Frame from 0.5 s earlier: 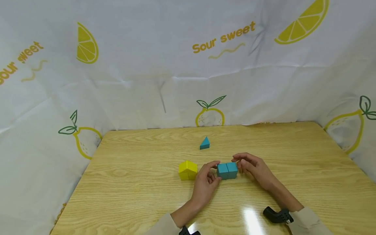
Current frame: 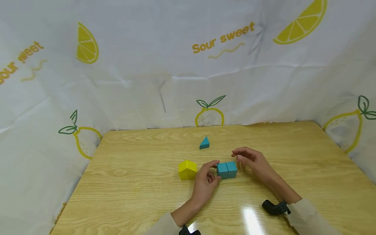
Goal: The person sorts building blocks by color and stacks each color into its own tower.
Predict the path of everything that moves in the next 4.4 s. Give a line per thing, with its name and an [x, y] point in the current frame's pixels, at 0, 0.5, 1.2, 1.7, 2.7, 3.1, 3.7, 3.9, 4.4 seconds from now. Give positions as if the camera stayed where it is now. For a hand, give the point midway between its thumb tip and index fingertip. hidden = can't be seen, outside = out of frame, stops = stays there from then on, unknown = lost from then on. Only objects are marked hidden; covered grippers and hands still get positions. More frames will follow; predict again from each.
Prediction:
teal triangular block: [205, 143] [205, 143] [205, 143] [205, 143] [205, 146] [206, 144] [211, 147] [215, 150] [226, 156]
right hand: [241, 155] [226, 148] [214, 146] [211, 147] [209, 149] [208, 147] [215, 149] [220, 151] [230, 158]

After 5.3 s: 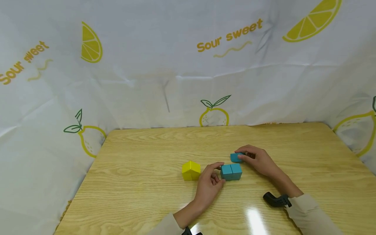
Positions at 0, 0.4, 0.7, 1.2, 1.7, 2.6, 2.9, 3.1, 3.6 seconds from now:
teal triangular block: [237, 157] [237, 158] [237, 158] [240, 156] [239, 158] [232, 167] stops
right hand: [243, 155] [244, 155] [245, 158] [248, 157] [248, 159] [241, 168] stops

